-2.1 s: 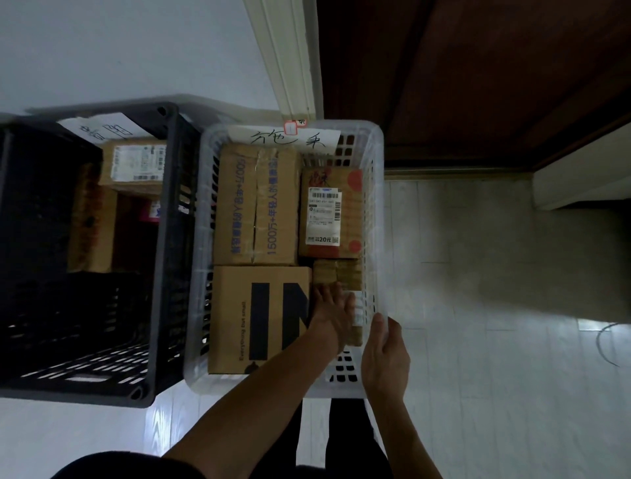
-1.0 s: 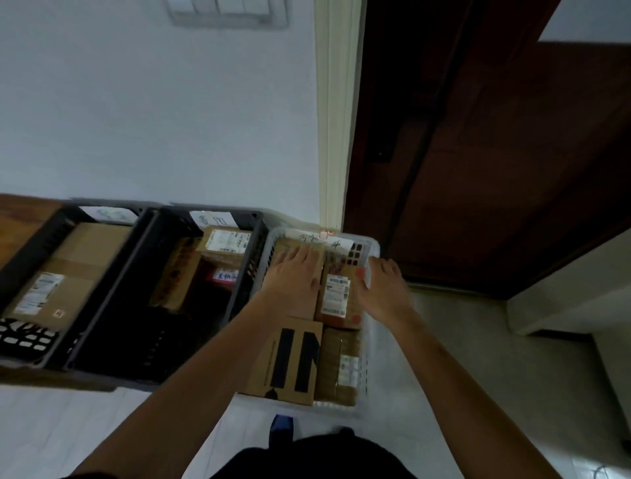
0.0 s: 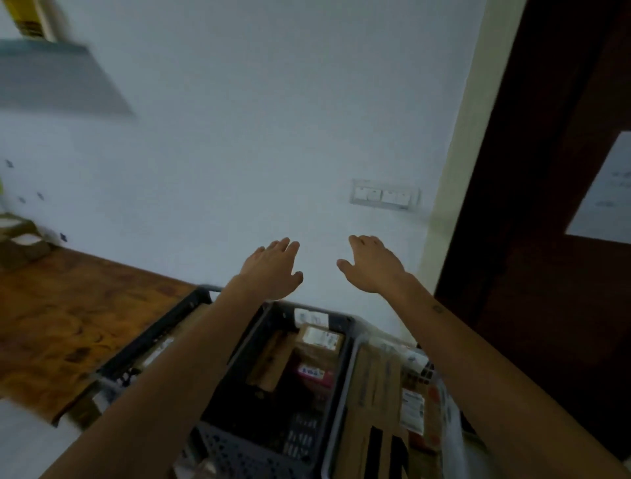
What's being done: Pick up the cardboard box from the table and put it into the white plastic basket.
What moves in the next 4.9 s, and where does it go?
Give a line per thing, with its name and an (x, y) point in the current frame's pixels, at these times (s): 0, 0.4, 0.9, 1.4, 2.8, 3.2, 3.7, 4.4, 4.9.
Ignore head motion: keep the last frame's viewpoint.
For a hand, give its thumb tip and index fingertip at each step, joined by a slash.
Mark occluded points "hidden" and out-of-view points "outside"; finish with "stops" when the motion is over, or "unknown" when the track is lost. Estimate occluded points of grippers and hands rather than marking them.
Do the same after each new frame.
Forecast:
left hand: (303, 269)/(296, 238) (140, 217)/(129, 184) outside outside outside outside outside outside outside
right hand: (340, 259)/(354, 239) (189, 208)/(207, 184) (37, 170)/(55, 147) outside outside outside outside outside outside

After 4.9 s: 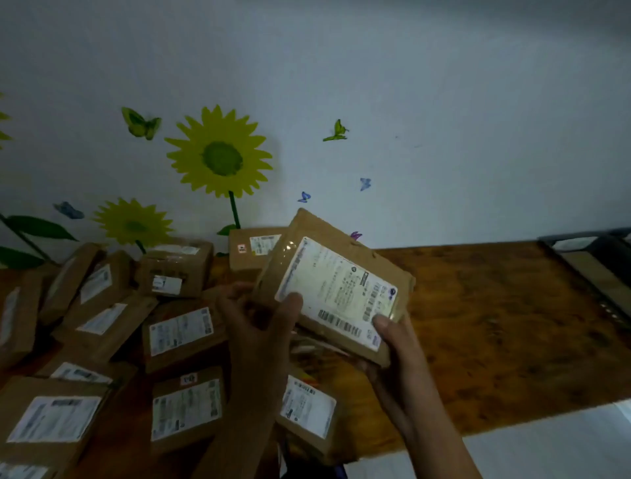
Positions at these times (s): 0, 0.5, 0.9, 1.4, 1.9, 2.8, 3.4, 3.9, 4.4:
cardboard box with glossy tape and white label: (335, 288) (351, 346) (378, 338) (379, 358) (379, 366) (382, 370) (385, 362) (385, 357) (387, 354)
left hand: (316, 303)/(264, 277) (349, 295)/(337, 253) (350, 260)/(353, 238) (349, 276)/(353, 255) (349, 282)/(355, 258) (355, 309)/(357, 264) (358, 309)/(356, 263) (358, 323)/(356, 250) (362, 321)/(360, 250)
right hand: (362, 324)/(370, 285) (378, 291)/(381, 249) (403, 327)/(411, 273) (404, 346)/(415, 286) (407, 355)/(420, 292) (412, 360)/(425, 298) (414, 355)/(426, 297) (415, 347)/(426, 294) (419, 346)/(429, 293)

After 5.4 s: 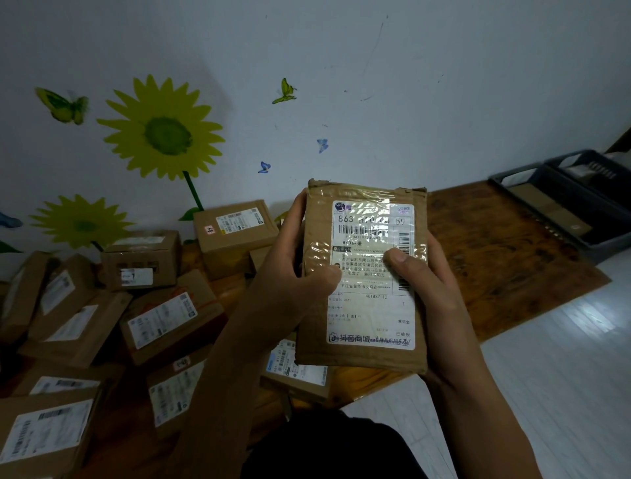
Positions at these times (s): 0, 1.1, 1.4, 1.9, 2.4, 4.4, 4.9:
cardboard box with glossy tape and white label: (364, 277) (368, 268) (364, 271) (346, 285) (343, 275) (370, 270) (584, 290)
left hand: (344, 273)/(315, 193) (343, 311)/(322, 215) (343, 318)/(314, 211) (329, 268)/(307, 219) (325, 295)/(292, 207) (360, 277)/(340, 233) unknown
right hand: (389, 260)/(392, 219) (391, 252)/(393, 221) (387, 255)/(389, 222) (362, 279)/(380, 228) (361, 303)/(380, 218) (405, 284)/(401, 252) (612, 288)/(593, 277)

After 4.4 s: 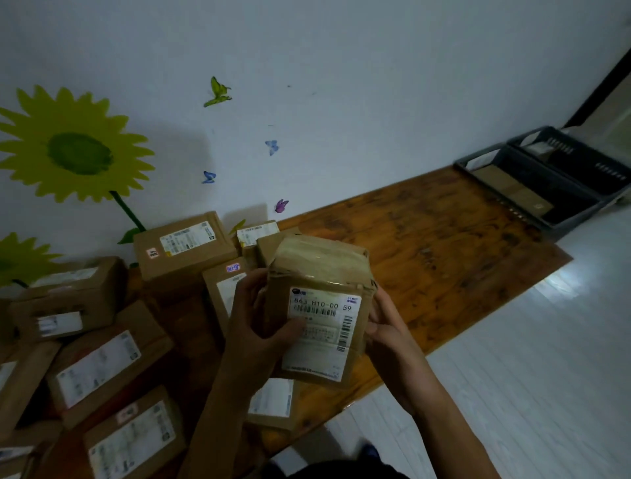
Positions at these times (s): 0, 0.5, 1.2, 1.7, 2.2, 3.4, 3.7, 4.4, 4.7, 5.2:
cardboard box with glossy tape and white label: (319, 308) (523, 302) outside outside outside (602, 142) (584, 150) (574, 153) stops
right hand: (359, 322)/(358, 276) (580, 295)/(560, 282) outside outside outside (622, 128)/(612, 130) (599, 139)/(593, 141) (595, 153)/(586, 143) stops

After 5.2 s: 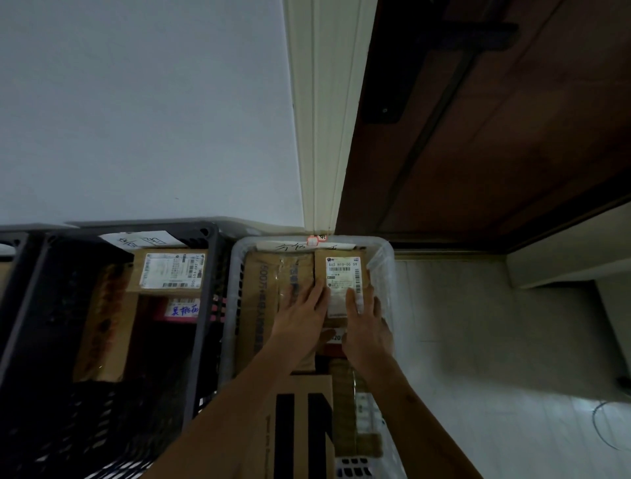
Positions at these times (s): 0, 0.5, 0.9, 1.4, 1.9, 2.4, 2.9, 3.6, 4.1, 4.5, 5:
left hand: (328, 328)/(327, 282) (318, 322)/(317, 278) (320, 316)/(286, 254) unknown
right hand: (342, 332)/(351, 284) (344, 327)/(356, 284) (370, 303)/(368, 254) unknown

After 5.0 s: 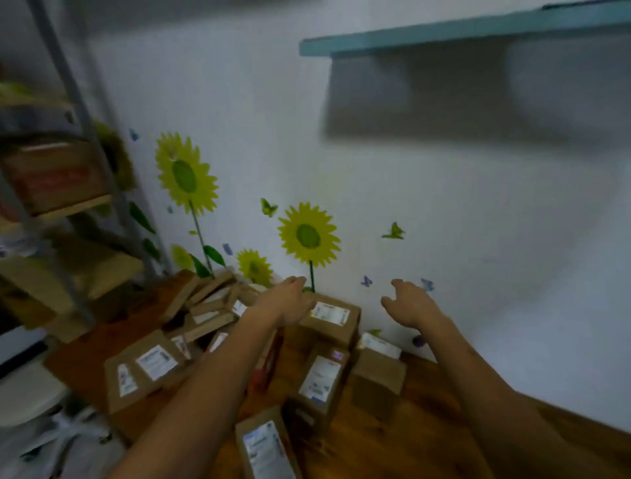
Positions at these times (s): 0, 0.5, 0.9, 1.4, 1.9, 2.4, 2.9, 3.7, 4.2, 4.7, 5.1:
cardboard box with blue handwriting: (377, 382) (377, 382) (381, 374) (380, 349) (349, 373) (323, 393) (312, 396) (309, 396) (310, 396) (311, 394) (315, 396)
left hand: (314, 297)/(302, 276) (369, 338)/(366, 328) (379, 368)/(369, 363) (361, 343)/(359, 348) (330, 393)/(329, 374) (331, 352)/(341, 330) (326, 348)/(340, 331) (322, 352)/(340, 324) (322, 355)/(339, 324) (322, 356)/(339, 322) (323, 361)/(339, 325)
right hand: (383, 297)/(396, 282) (408, 368)/(412, 371) (386, 375)/(404, 381) (399, 365)/(396, 386) (345, 409)/(380, 415) (323, 427)/(371, 408) (312, 439)/(358, 413) (310, 440)/(354, 413) (313, 438)/(355, 414) (317, 438)/(358, 414) (320, 439)/(362, 417)

